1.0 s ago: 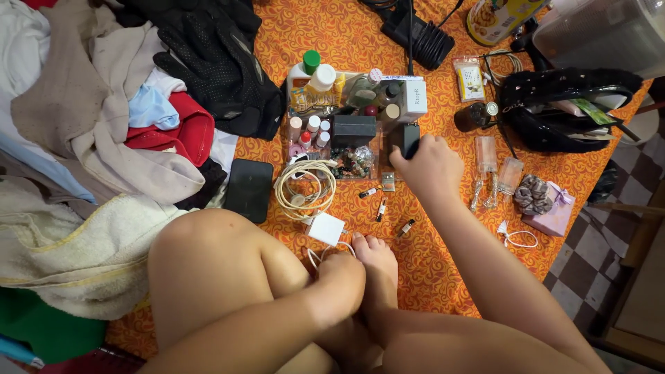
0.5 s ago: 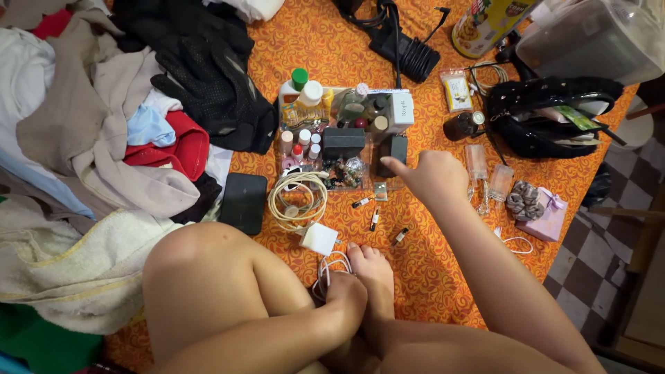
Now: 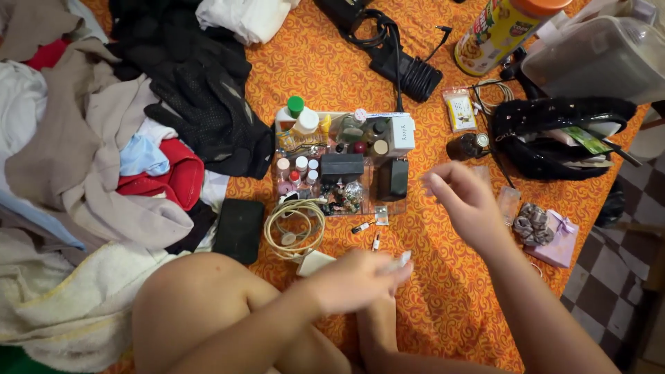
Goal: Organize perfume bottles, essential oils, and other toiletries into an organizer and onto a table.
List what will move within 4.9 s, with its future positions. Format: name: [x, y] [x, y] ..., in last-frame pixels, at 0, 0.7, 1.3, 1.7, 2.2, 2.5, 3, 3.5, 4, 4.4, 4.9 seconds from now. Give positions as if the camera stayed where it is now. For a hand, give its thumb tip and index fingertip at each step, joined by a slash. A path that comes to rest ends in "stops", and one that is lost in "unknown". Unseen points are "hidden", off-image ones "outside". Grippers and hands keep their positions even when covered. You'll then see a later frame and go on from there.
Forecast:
coiled white charging cable: [400, 262] [413, 271] [414, 267] [415, 266] [415, 268] [417, 269] [422, 271] [424, 273] [418, 264] [415, 262] [405, 262]
metal nail file with black handle: [309, 149] [308, 156] [302, 158] [328, 151] [360, 97] [294, 127] [283, 146] [286, 147] [282, 140] stops
left hand: [402, 277]/[388, 291] [413, 277]/[404, 302] [416, 272]/[411, 297] [414, 273]/[410, 297] [413, 275]/[408, 301] [417, 277]/[411, 302] [420, 275]/[416, 303] [422, 279]/[418, 304] [418, 270]/[413, 297] [418, 274]/[407, 293] [412, 271]/[401, 290]
right hand: [429, 180]/[432, 184] [326, 177]/[338, 176] [317, 168]/[304, 152] [340, 157]/[337, 143] [380, 102]/[382, 82] [320, 129]/[308, 112] [304, 139]/[287, 137] [326, 133]/[306, 133] [318, 91]/[300, 58] [343, 169]/[339, 162] [344, 148]/[353, 115]

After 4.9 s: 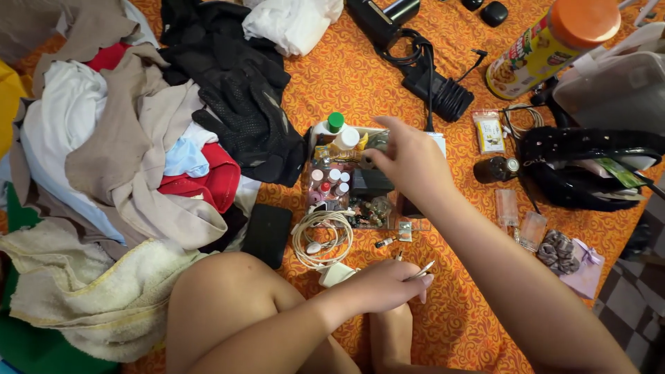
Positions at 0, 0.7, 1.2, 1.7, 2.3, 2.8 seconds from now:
coiled white charging cable: [423, 271] [426, 269] [412, 250] [418, 229] [422, 240] [398, 230]
left hand: [430, 280]/[417, 299] [433, 278]/[420, 297] [395, 211]/[401, 245] [389, 199]/[406, 211] [415, 215]/[419, 207] [385, 206]/[404, 185]
right hand: [369, 154]/[379, 123] [366, 163]/[377, 132] [444, 240]/[408, 231] [456, 218]/[442, 217] [452, 213]/[446, 211] [430, 223]/[422, 220]

